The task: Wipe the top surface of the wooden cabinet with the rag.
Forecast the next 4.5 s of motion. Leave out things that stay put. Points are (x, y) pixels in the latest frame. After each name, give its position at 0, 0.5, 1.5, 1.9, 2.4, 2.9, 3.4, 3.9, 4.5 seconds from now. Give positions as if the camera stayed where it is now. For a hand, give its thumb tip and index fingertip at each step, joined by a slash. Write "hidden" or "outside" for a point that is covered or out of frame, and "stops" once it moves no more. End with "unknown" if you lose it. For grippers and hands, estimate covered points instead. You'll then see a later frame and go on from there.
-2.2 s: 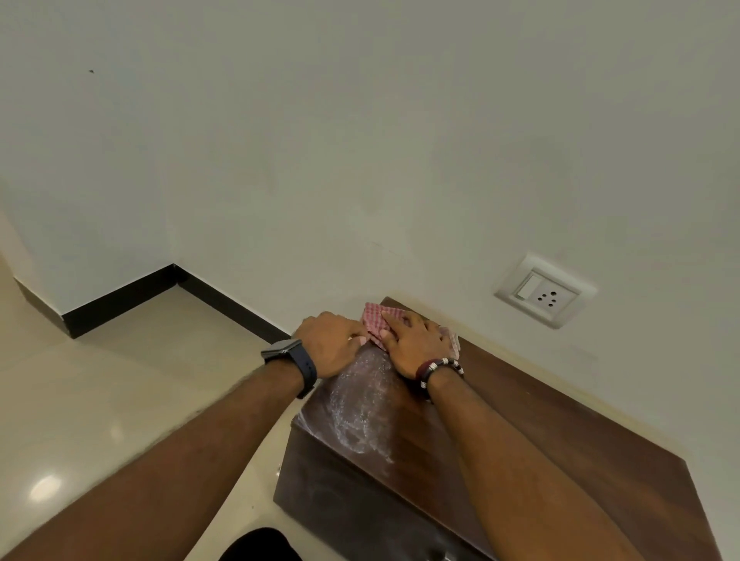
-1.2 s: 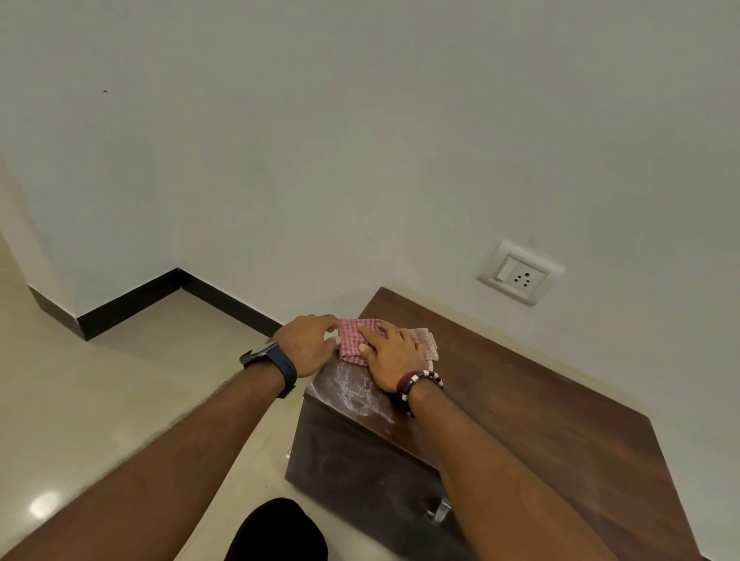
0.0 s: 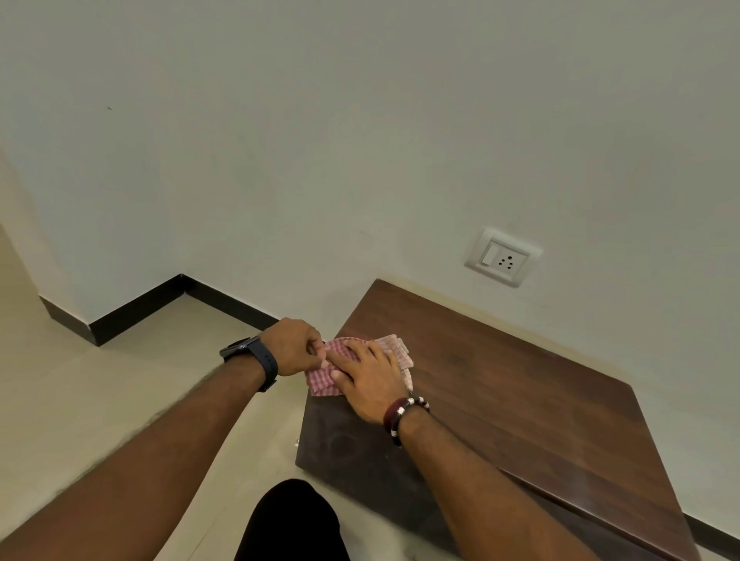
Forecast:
red checkered rag: (353, 361) (371, 382) (455, 425) (488, 444) (553, 477) (626, 513) (594, 459) (574, 390) (612, 399)
left hand: (324, 360)/(319, 359) (342, 392)/(334, 382) (423, 440)/(416, 428) (455, 457)/(452, 444) (513, 488)/(512, 476) (595, 527)/(587, 508) (559, 439)/(563, 445) (541, 390)/(548, 387) (583, 398)/(594, 393)
right hand: (334, 368)/(330, 348) (353, 397)/(350, 368) (442, 454)/(430, 422) (475, 475)/(464, 441) (537, 505)/(523, 470) (605, 529)/(593, 492) (577, 455)/(562, 432) (561, 390)/(549, 373) (609, 399)/(598, 382)

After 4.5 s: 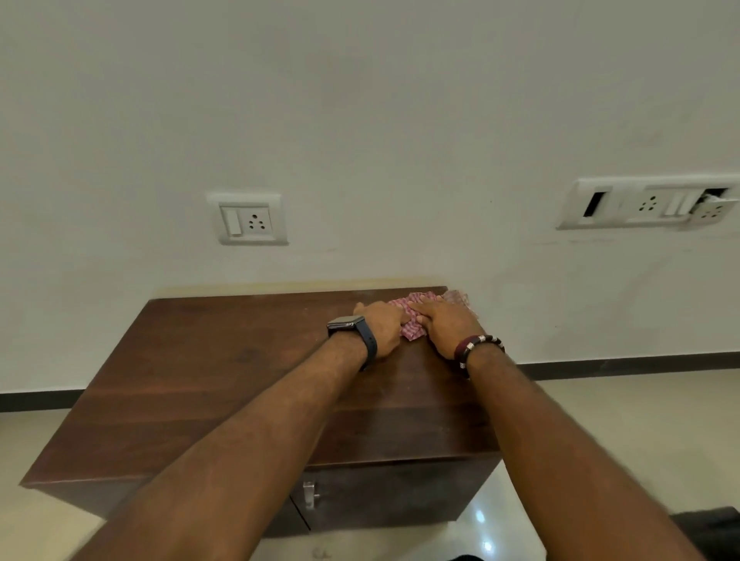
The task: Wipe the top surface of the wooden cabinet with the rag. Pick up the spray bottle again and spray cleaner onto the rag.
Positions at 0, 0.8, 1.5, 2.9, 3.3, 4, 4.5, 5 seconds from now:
red checkered rag: (422, 312) (447, 407) (394, 423) (596, 357) outside outside outside outside
left hand: (391, 326)/(408, 314) (414, 409)/(432, 407) (348, 358)/(356, 345) (597, 303)/(607, 300) outside outside outside outside
right hand: (419, 314)/(411, 300) (449, 407)/(435, 388) (408, 385)/(385, 388) (664, 314)/(708, 283) outside unknown

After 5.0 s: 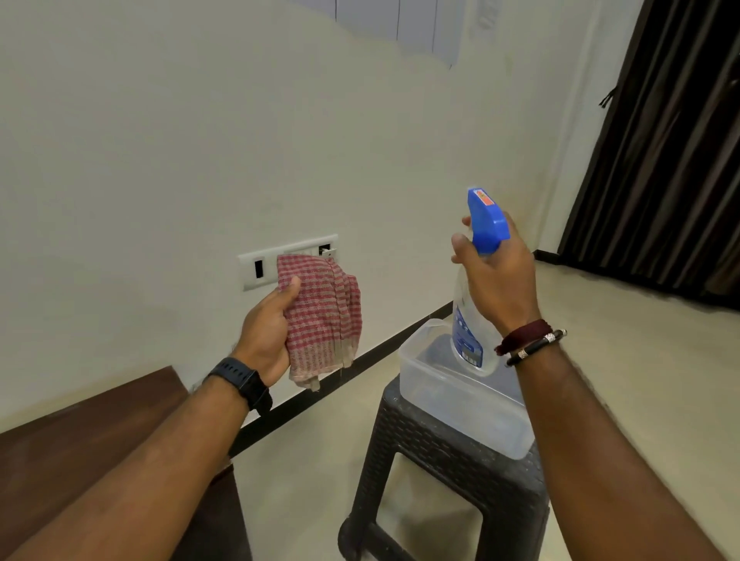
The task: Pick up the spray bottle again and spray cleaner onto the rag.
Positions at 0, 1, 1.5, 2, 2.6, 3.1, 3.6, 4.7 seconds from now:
red checkered rag: (320, 317) (13, 306) outside outside outside outside outside (278, 302)
clear spray bottle with blue nozzle: (476, 295) (95, 424) outside outside (24, 494) outside (19, 469) (385, 315)
left hand: (297, 283)/(315, 282) outside/(17, 264) outside outside outside outside outside (258, 276)/(272, 266)
right hand: (458, 232)/(468, 219) (19, 348)/(16, 339) outside outside outside outside outside (386, 238)/(387, 224)

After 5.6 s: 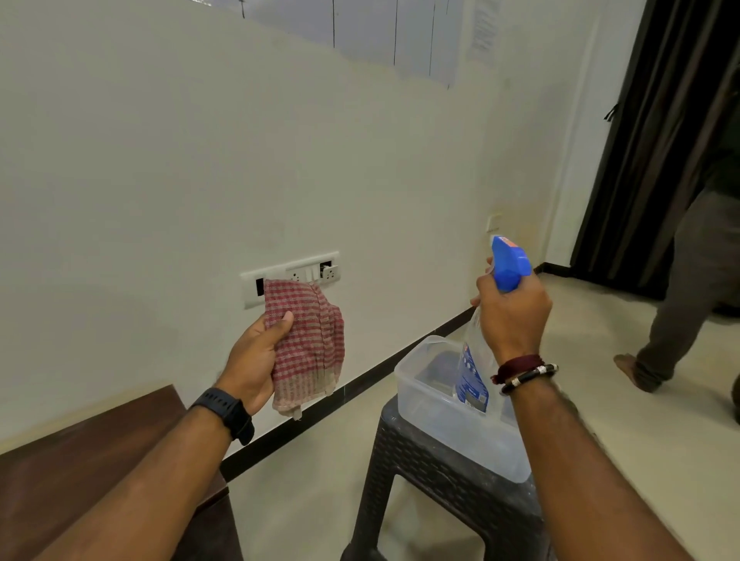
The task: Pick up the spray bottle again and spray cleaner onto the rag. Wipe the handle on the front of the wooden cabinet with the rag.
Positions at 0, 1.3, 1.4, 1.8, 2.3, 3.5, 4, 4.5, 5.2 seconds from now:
red checkered rag: (305, 344) (284, 360) (273, 363) (220, 374) (79, 424) outside outside outside outside
clear spray bottle with blue nozzle: (484, 345) (501, 378) (501, 378) (501, 378) (501, 378) hidden hidden hidden hidden
left hand: (289, 317)/(301, 309) (263, 329)/(276, 322) (250, 329)/(265, 323) (195, 339)/(212, 334) (55, 391)/(72, 367) outside outside outside outside
right hand: (488, 278)/(488, 267) (458, 280)/(449, 273) (431, 281)/(422, 278) (286, 322)/(283, 312) (114, 401)/(106, 398) outside outside outside outside

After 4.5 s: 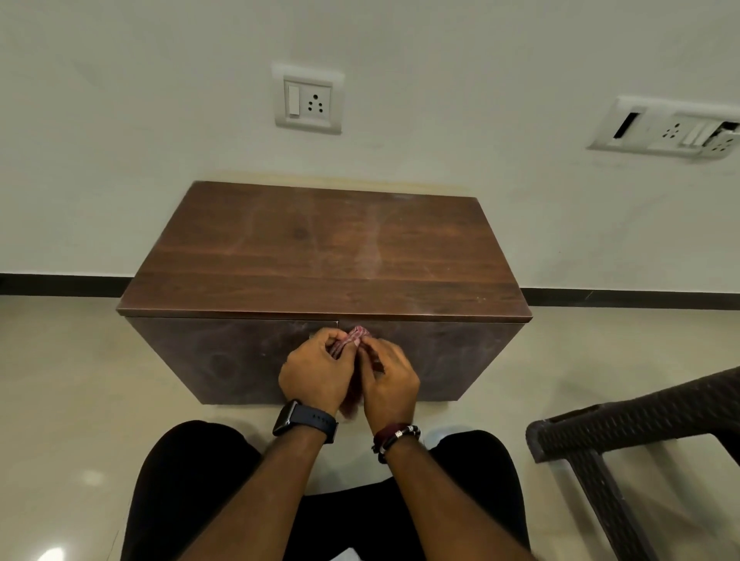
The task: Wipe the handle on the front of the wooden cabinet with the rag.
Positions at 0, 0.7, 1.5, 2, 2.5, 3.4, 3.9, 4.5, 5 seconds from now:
red checkered rag: (354, 350) (353, 360) (355, 361) (354, 367) (352, 367) (304, 341) (305, 348) (317, 370) (313, 346)
left hand: (354, 339)/(345, 339) (352, 343)/(332, 357) (356, 358)/(353, 355) (358, 368)/(354, 364) (355, 366)/(351, 365) (302, 336)/(297, 344) (307, 336)/(302, 341) (312, 364)/(310, 360) (321, 344)/(315, 336)
right hand: (364, 349)/(366, 338) (364, 354)/(363, 344) (363, 363)/(362, 359) (363, 370)/(363, 364) (359, 369)/(359, 370) (312, 350)/(307, 340) (318, 346)/(315, 339) (330, 365)/(332, 355) (322, 359)/(322, 358)

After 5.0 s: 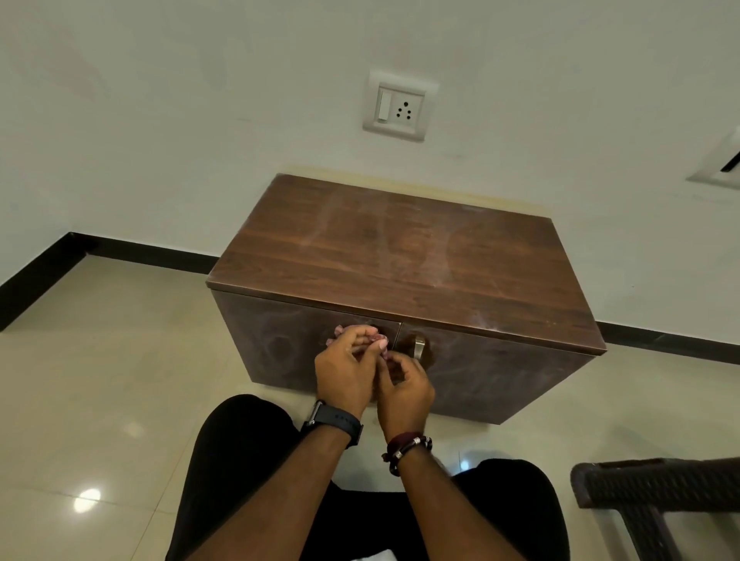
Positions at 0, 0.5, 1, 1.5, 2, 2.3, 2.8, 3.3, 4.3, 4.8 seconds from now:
red checkered rag: (372, 344) (370, 349) (366, 356) (362, 359) (371, 350) (376, 334) (371, 335) (361, 337) (389, 352) (417, 361)
left hand: (381, 343)/(376, 334) (373, 348)/(362, 344) (367, 358)/(360, 356) (359, 367)/(361, 359) (368, 351)/(367, 341) (375, 335)/(370, 331) (372, 335)/(367, 337) (363, 337)/(355, 333) (391, 350)/(389, 346) (406, 341)/(405, 344)
right hand: (378, 357)/(378, 357) (375, 359)/(377, 351) (375, 364)/(375, 354) (364, 368)/(362, 363) (376, 359)/(377, 360) (380, 349)/(382, 334) (372, 355)/(376, 330) (371, 355)/(369, 337) (389, 360)/(394, 345) (432, 349)/(430, 345)

